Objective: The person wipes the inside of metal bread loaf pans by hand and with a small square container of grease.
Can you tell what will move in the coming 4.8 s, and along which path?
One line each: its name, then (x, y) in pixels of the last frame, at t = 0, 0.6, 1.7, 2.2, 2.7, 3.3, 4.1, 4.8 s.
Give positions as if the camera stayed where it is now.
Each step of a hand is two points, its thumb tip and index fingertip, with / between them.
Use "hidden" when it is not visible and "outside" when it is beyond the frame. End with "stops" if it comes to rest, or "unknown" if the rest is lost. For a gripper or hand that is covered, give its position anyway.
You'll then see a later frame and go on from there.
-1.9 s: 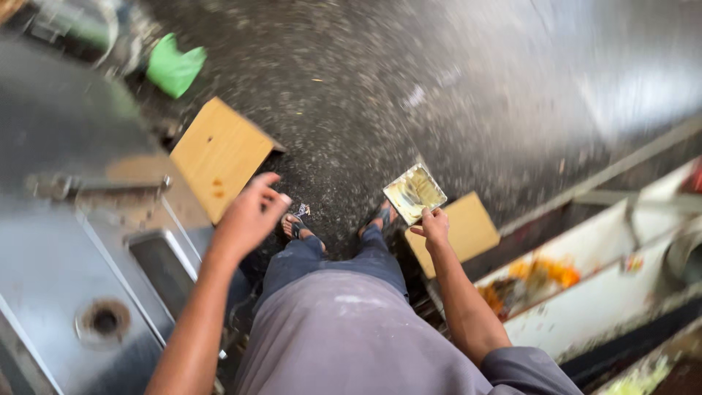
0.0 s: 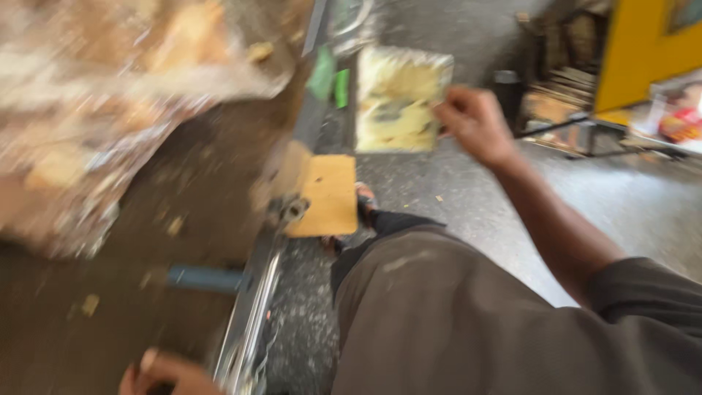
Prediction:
small square metal grease container: (399, 101) (157, 238) (144, 246) stops
left hand: (152, 357)/(143, 369) (125, 386)/outside (125, 374)/(119, 384) unknown
right hand: (435, 107)/(435, 116) (198, 201)/(202, 195) (304, 137)/(303, 128) (344, 46)/(346, 44) (410, 85)/(411, 80) (475, 195)/(475, 187) (462, 209)/(456, 208) (353, 361)/(351, 355)

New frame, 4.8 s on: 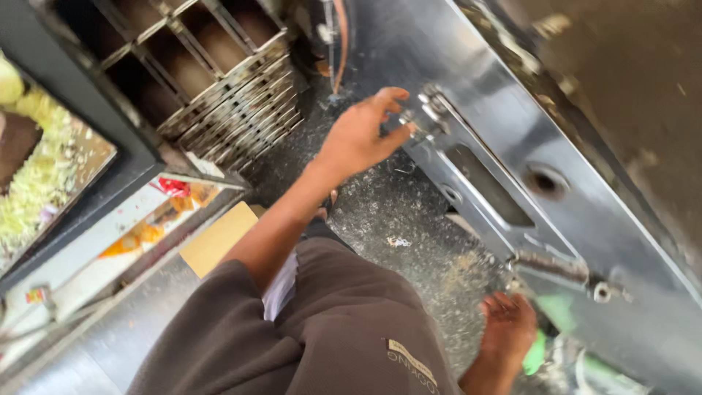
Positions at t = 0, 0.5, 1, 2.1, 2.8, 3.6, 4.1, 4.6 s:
four-compartment metal loaf pan: (181, 49) (173, 41) (194, 51) outside outside outside outside outside
left hand: (414, 130)/(405, 91) (238, 64)/(208, 61) (219, 56)/(197, 70) outside outside outside unknown
right hand: (524, 297)/(518, 293) (449, 173)/(444, 171) (447, 208)/(446, 212) (585, 253)/(573, 243) outside outside outside outside

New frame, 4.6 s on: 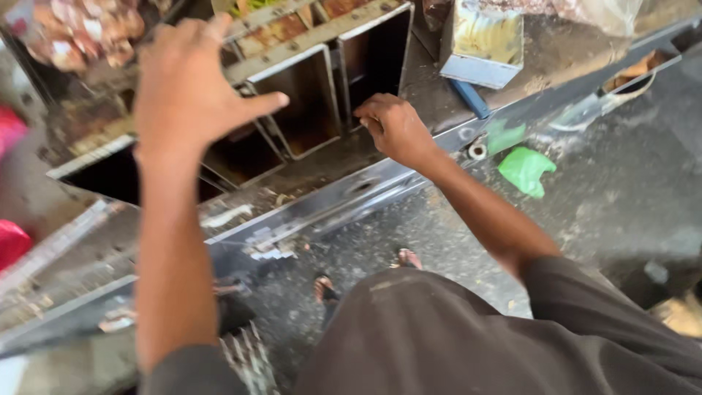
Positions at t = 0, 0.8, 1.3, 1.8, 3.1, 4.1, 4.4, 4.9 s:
four-compartment metal loaf pan: (247, 104) (226, 105) (226, 114) hidden (224, 125) (273, 97) (273, 101) (251, 105)
left hand: (278, 110)/(226, 27) (274, 100)/(219, 18) (252, 121)/(224, 48) unknown
right hand: (370, 120)/(366, 116) (298, 144)/(287, 124) (245, 180)/(241, 163) (172, 209)/(169, 196) (273, 160)/(260, 136) (357, 117)/(348, 100) (269, 103)/(264, 86) (283, 137)/(278, 128)

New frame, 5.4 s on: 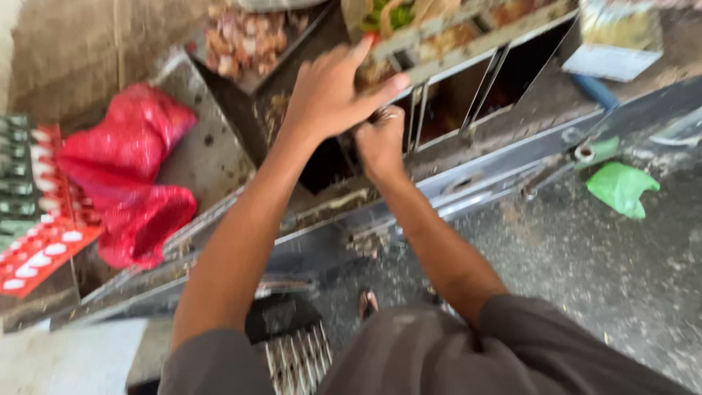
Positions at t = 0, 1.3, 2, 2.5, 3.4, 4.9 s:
four-compartment metal loaf pan: (411, 82) (373, 89) (370, 82) (376, 84) (380, 74) (406, 67)
left hand: (408, 99)/(368, 33) (356, 78)/(355, 25) (353, 66)/(347, 14) (351, 69)/(345, 11) (357, 63)/(343, 7) (367, 74)/(360, 11)
right hand: (359, 120)/(355, 109) (337, 169)/(343, 165) (389, 120)/(392, 117) (393, 141)/(396, 140) (446, 90)/(449, 90) (484, 76)/(485, 74)

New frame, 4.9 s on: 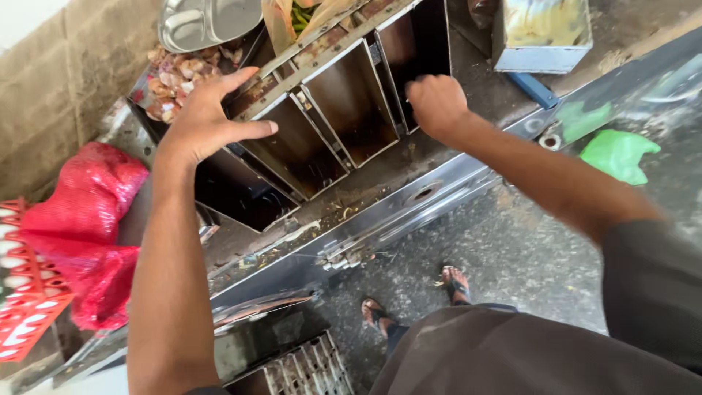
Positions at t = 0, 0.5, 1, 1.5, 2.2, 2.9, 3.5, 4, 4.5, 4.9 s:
four-compartment metal loaf pan: (313, 115) (322, 109) (325, 102) (324, 109) (333, 96) (307, 104) (306, 116) (308, 106) (305, 113) (300, 116)
left hand: (270, 132)/(255, 69) (271, 127)/(257, 65) (272, 126)/(253, 65) (273, 126)/(256, 60) (273, 131)/(253, 67) (261, 125)/(248, 65) (268, 122)/(250, 64) (264, 118)/(248, 66) (266, 118)/(247, 71) (261, 109)/(240, 66)
right hand: (415, 95)/(416, 92) (395, 85)/(404, 106) (410, 137)/(401, 126) (332, 128)/(321, 127) (400, 96)/(400, 94) (385, 55)/(372, 46) outside (416, 49)/(416, 39) (361, 108)/(354, 105) (352, 120)/(337, 108)

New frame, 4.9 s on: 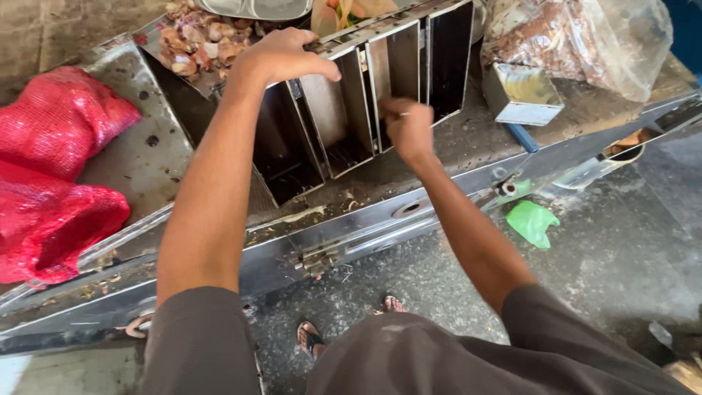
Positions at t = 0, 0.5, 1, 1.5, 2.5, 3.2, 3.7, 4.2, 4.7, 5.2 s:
four-compartment metal loaf pan: (356, 99) (355, 85) (353, 92) (357, 96) (348, 106) (388, 92) (367, 79) (492, 144) (474, 170) (614, 294)
left hand: (332, 79)/(310, 39) (343, 62)/(309, 33) (345, 64)/(313, 39) (346, 71)/(320, 43) (325, 81)/(315, 65) (347, 141)/(342, 129) (346, 181)/(321, 141) (367, 223)/(353, 161) (389, 233)/(383, 177) (508, 276)/(515, 234)
right hand: (393, 118)/(382, 105) (333, 151)/(319, 131) (335, 149)/(328, 136) (265, 158)/(246, 126) (361, 217)/(347, 206) (483, 222)/(475, 202) (401, 220)/(390, 210) (496, 158)/(501, 138) (429, 181)/(433, 164) (651, 275)/outside

